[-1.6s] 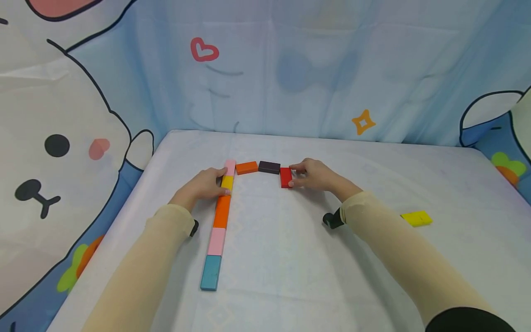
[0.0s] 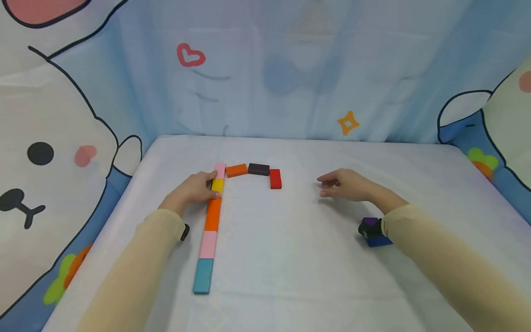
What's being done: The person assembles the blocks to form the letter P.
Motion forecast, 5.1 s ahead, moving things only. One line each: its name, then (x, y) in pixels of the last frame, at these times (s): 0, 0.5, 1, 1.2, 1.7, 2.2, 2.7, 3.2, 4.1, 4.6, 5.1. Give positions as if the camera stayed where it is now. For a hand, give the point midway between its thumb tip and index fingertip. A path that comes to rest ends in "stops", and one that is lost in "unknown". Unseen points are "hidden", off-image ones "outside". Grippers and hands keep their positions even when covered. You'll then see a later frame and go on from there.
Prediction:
small purple block: (370, 221) (370, 221) (370, 221) (370, 223) (370, 223) (371, 222) (356, 216) (327, 206) (284, 200) (267, 199) (250, 199)
right hand: (331, 187) (368, 204) (382, 219) (384, 220) (385, 220) (387, 219) (373, 214) (343, 204) (303, 199) (286, 197) (269, 196)

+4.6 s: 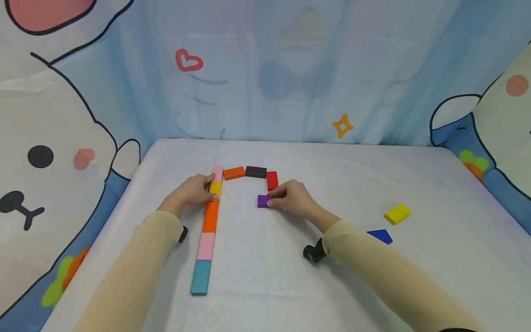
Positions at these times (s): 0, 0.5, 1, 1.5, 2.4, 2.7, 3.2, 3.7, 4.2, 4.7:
small purple block: (264, 201) (247, 201) (234, 201) (227, 201) stops
right hand: (283, 199) (266, 198) (253, 198) (246, 198) (244, 198) (244, 198) (251, 201) (281, 207) (321, 212) (368, 222)

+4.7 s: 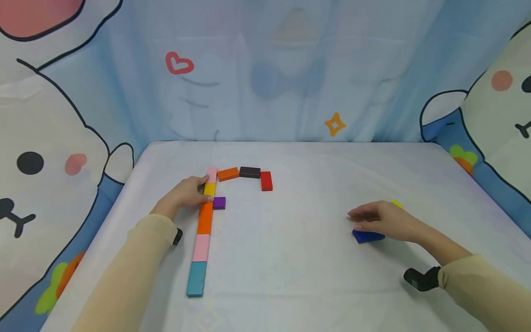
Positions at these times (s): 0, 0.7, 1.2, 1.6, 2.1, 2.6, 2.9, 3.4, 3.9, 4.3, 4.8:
dark blue block: (368, 236) (371, 235) (369, 232) (350, 226) (312, 216) (287, 209) (278, 206) (261, 206) (247, 204) (240, 204) (237, 203)
right hand: (361, 219) (388, 230) (388, 230) (371, 225) (334, 213) (310, 205) (300, 203) (284, 202) (271, 201) (264, 201) (260, 201)

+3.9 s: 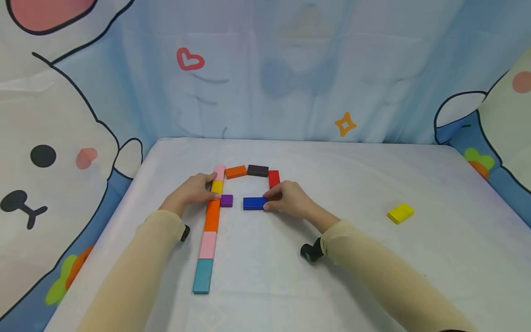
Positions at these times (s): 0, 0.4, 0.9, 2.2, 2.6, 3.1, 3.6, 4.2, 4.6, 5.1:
dark blue block: (255, 203) (248, 203) stops
right hand: (278, 201) (271, 200) (267, 200) (267, 199) (267, 199) (270, 200) (305, 206) (364, 215) (406, 218) (423, 214)

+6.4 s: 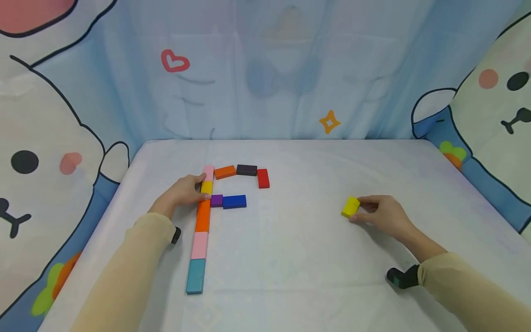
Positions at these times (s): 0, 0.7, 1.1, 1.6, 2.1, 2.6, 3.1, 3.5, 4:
bright yellow block: (351, 207) (315, 206) (295, 204) (273, 198) (264, 198) (259, 197) stops
right hand: (366, 207) (331, 205) (313, 202) (292, 198) (283, 197) (278, 196) stops

